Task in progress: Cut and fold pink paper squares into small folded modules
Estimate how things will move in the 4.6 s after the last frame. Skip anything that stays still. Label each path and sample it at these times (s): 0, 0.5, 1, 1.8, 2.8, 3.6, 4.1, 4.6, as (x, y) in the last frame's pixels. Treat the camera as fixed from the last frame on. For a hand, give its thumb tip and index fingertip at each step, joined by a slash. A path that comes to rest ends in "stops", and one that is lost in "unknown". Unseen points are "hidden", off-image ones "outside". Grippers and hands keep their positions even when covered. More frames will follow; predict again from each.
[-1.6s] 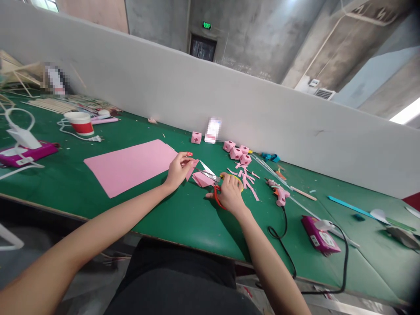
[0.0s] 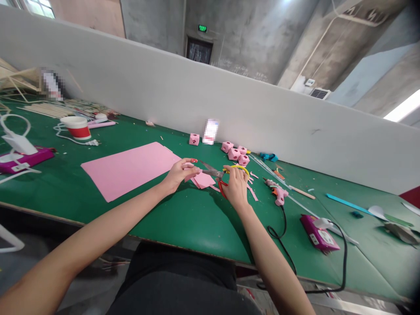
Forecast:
small folded pink paper piece: (194, 169) (198, 171) (197, 171) (197, 169) (197, 167) (192, 165) (194, 170) (207, 182)
left hand: (202, 169)/(196, 162) (202, 169)/(203, 169) (201, 168)/(202, 169) (201, 167)/(201, 167) (202, 165)/(201, 166) (195, 163)/(194, 161) (195, 161)/(199, 160) (207, 168)/(214, 176)
right hand: (222, 177)/(224, 167) (227, 177)/(228, 166) (230, 178)/(229, 167) (226, 180)/(226, 168) (228, 180)/(228, 168) (230, 180)/(232, 168) (222, 175)/(230, 168) (208, 184)/(215, 173)

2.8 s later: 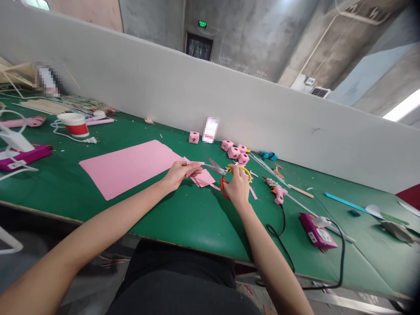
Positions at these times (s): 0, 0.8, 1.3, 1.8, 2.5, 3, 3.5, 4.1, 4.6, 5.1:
scissors with red and yellow handles: (224, 172) (228, 172) (229, 171) (214, 176) (220, 177) (233, 170) (224, 174) stops
small folded pink paper piece: (197, 165) (192, 163) (194, 168) (207, 180) (209, 181) (196, 160) (199, 167) (201, 174) stops
left hand: (202, 164)/(201, 164) (195, 161)/(194, 159) (195, 159)/(199, 158) (208, 166)/(214, 175) (207, 171)/(206, 166) (193, 159)/(190, 159) (194, 161)/(190, 159) (201, 167)/(196, 164) (198, 169)/(194, 165) (197, 167)/(194, 166)
right hand: (228, 179)/(228, 167) (230, 178)/(232, 166) (222, 174)/(230, 166) (208, 182)/(215, 172) (214, 181)/(219, 172) (231, 175)/(235, 164) (227, 179)/(226, 168) stops

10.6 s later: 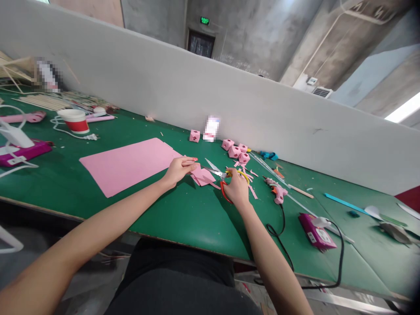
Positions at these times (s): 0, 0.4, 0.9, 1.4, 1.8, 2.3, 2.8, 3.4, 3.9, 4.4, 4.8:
scissors with red and yellow handles: (223, 175) (225, 174) (220, 177) (221, 177) (222, 176) (222, 176) (223, 175) (223, 175) (232, 173) (221, 178) (225, 174)

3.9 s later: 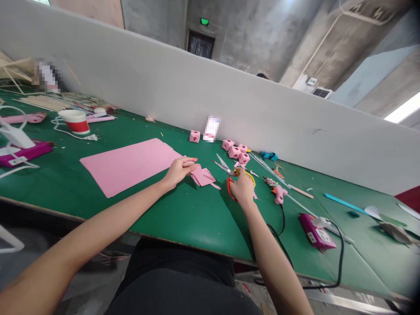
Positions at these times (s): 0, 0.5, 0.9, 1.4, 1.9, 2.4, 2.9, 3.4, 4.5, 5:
scissors with red and yellow handles: (232, 173) (221, 179) (225, 174) (220, 178) (220, 178) (221, 178) (222, 177) (223, 176) (227, 174) (223, 173)
small folded pink paper piece: (196, 171) (195, 166) (194, 166) (196, 168) (198, 174) (199, 173) (198, 172) (198, 171) (199, 164) (208, 180)
left hand: (200, 166)/(198, 161) (197, 162)/(193, 158) (195, 161)/(193, 158) (198, 163)/(196, 161) (201, 169)/(199, 162) (202, 169)/(200, 162) (199, 168)/(198, 161) (198, 167)/(198, 161) (197, 164)/(195, 161) (207, 179)/(205, 166)
right hand: (231, 180)/(233, 169) (222, 184)/(222, 173) (226, 181)/(227, 170) (221, 184)/(221, 173) (221, 185)/(221, 173) (222, 185)/(221, 173) (225, 183)/(224, 172) (225, 183)/(225, 172) (227, 181)/(229, 171) (217, 177)/(222, 168)

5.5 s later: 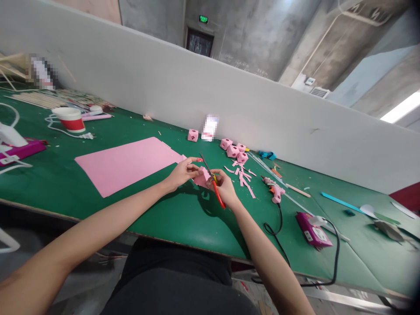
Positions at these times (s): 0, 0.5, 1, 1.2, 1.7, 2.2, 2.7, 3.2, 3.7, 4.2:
scissors with red and yellow handles: (212, 177) (224, 172) (218, 176) (218, 176) (219, 176) stops
small folded pink paper piece: (205, 174) (193, 167) (191, 164) (193, 163) (195, 165) (196, 166) (197, 168) (197, 169) stops
left hand: (205, 172)/(202, 162) (197, 164)/(195, 161) (192, 161)/(192, 157) (194, 161)/(194, 154) (195, 163)/(196, 154) (197, 164)/(198, 156) (201, 169)/(199, 158) stops
right hand: (206, 184)/(209, 173) (220, 178)/(223, 169) (220, 182)/(219, 172) (219, 183)/(218, 172) (220, 182)/(219, 172) (222, 182)/(221, 172) stops

